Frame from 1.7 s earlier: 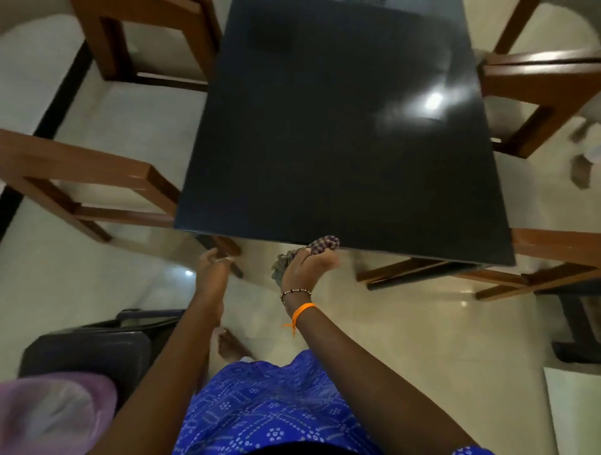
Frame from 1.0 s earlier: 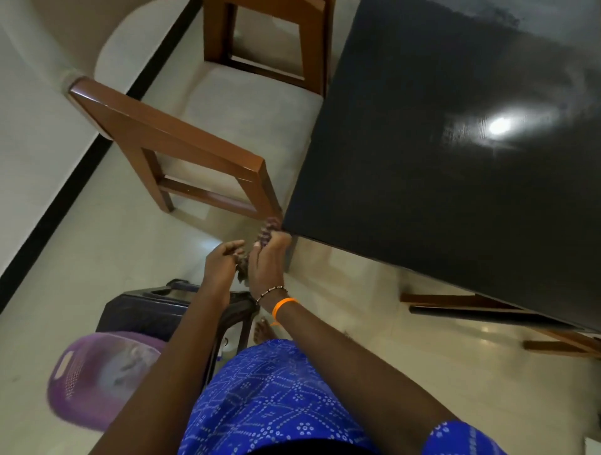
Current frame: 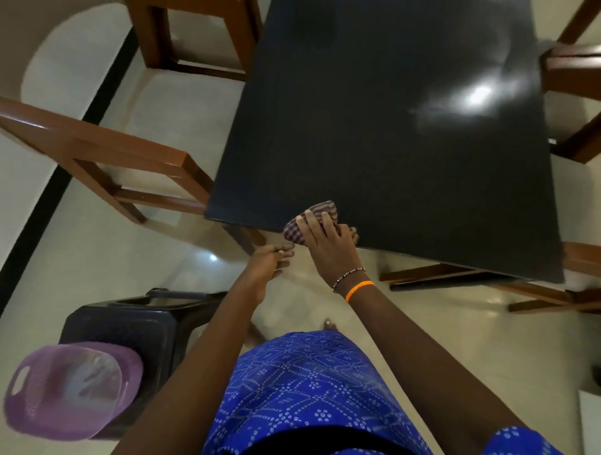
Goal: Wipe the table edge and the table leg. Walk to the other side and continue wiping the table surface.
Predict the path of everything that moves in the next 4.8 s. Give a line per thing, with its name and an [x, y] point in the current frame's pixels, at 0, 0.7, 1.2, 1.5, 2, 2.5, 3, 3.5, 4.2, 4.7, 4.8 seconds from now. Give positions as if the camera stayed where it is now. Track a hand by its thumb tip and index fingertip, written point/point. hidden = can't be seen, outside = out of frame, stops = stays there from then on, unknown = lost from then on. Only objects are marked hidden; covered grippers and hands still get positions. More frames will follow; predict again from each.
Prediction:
checkered cleaning cloth: [317, 224] [519, 261] [539, 299] [427, 267] [200, 233] [246, 200] [137, 208] [48, 206] outside outside outside
left hand: [281, 253]/[294, 247] [409, 273]/[420, 270] [399, 279]/[407, 276] [337, 261]/[345, 256] [184, 253]/[193, 242] [177, 251]/[185, 241] [129, 203]/[144, 204] [17, 186]/[30, 189] outside outside outside
right hand: [317, 260]/[308, 229] [516, 291]/[514, 256] [545, 291]/[576, 294] [426, 260]/[454, 264] [197, 231]/[198, 204] [241, 225]/[244, 191] [136, 209]/[129, 185] [44, 175]/[53, 182] outside outside outside

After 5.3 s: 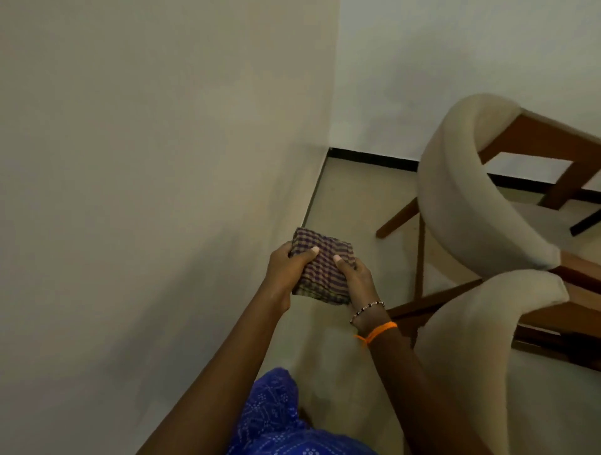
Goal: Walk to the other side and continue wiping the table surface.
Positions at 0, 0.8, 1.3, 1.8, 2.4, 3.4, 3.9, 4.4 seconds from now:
checkered cleaning cloth: [322, 265] [386, 97] [452, 48] [532, 48] outside outside outside outside
left hand: [317, 247]/[315, 242] [388, 78]/[393, 83] [461, 35]/[458, 44] [536, 40]/[537, 45] outside outside outside outside
right hand: [334, 258]/[332, 257] [400, 103]/[384, 91] [456, 44]/[451, 46] [538, 49]/[544, 54] outside outside outside outside

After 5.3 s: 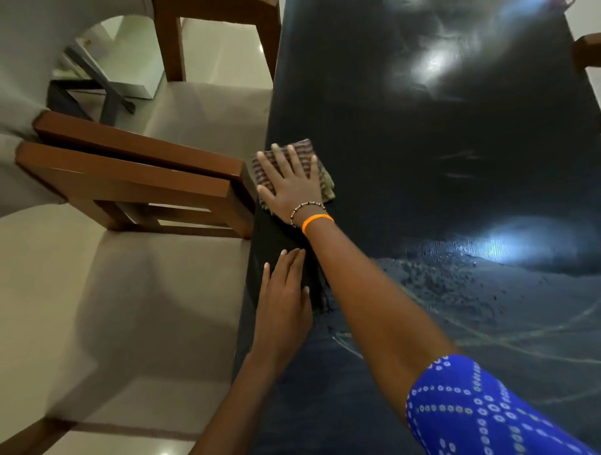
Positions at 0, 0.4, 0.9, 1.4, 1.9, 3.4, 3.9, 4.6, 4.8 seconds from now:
checkered cleaning cloth: [292, 175] [463, 174] outside [503, 246] outside [427, 288] [294, 312] [345, 332] [256, 356]
left hand: [303, 284]/[301, 245] [409, 287]/[410, 243] [473, 303]/[457, 247] [479, 312]/[463, 260] [499, 337]/[488, 285] [259, 342]/[230, 307] [224, 384]/[221, 343] [209, 400]/[229, 377] [204, 419]/[222, 392]
right hand: [262, 186]/[264, 154] [438, 172]/[444, 144] outside [476, 258]/[476, 224] [588, 276]/outside [392, 285]/[409, 252] [272, 334]/[270, 293] [312, 342]/[323, 299] [226, 390]/[223, 342]

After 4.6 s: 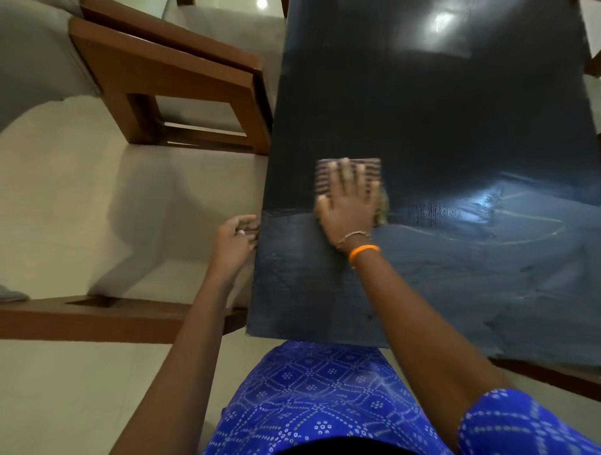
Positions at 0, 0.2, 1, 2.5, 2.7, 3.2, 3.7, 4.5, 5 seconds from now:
checkered cleaning cloth: [350, 190] [278, 206] [439, 227] [276, 294] [371, 294] [437, 315] [384, 316] [327, 264] [515, 256]
left hand: [242, 234]/[257, 220] [239, 244]/[252, 229] [250, 259]/[248, 237] [239, 330]/[243, 307] [248, 331]/[261, 322] [245, 329]/[260, 324] [314, 344]/[328, 346] [293, 320]/[300, 302] [339, 287]/[332, 266]
right hand: [323, 199]/[333, 165] [255, 230]/[251, 194] [412, 230]/[429, 198] [253, 327]/[243, 294] [348, 316]/[342, 280] [405, 316]/[422, 281] [362, 341]/[353, 309] [298, 286]/[298, 249] [488, 251]/[508, 224]

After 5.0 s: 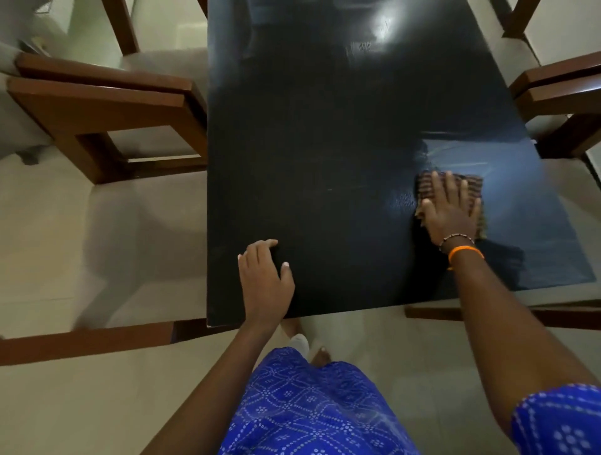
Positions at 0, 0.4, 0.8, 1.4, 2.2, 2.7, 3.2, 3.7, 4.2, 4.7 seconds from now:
checkered cleaning cloth: [450, 203] [264, 195] [402, 176] [334, 151] [484, 148] [502, 130] [536, 177] [538, 192] [452, 204] [514, 224]
left hand: [285, 262]/[275, 244] [233, 247]/[228, 217] [290, 215]/[284, 186] [302, 210]/[295, 173] [398, 203]/[400, 160] [410, 216]/[414, 172] [445, 219]/[459, 180] [433, 229]/[449, 186] [392, 253]/[400, 206] [412, 259]/[407, 220]
right hand: [426, 204]/[437, 175] [244, 217]/[238, 186] [380, 184]/[383, 157] [311, 167]/[311, 138] [456, 152]/[469, 123] [481, 140]/[483, 113] [516, 183]/[523, 154] [515, 195]/[524, 167] [431, 226]/[424, 197] [481, 226]/[498, 195]

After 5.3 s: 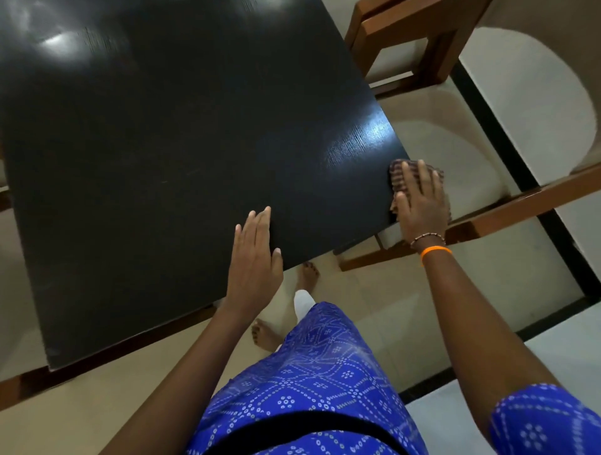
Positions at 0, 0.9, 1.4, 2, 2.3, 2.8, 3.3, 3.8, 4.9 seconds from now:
checkered cleaning cloth: [418, 190] [415, 196] [296, 255] [89, 354] outside [41, 303] [10, 158] outside [91, 323]
left hand: [275, 247]/[266, 208] [259, 261]/[259, 228] [161, 308]/[150, 272] [50, 452]/[3, 429] [61, 451]/[18, 437] [55, 372]/[10, 377] [40, 288]/outside [28, 251]/[5, 238] [92, 375]/[100, 356]
right hand: [399, 197]/[405, 168] [398, 200]/[415, 183] [278, 258]/[311, 243] [71, 374]/[98, 350] outside [42, 339]/[11, 320] [5, 189]/outside outside [111, 350]/[75, 336]

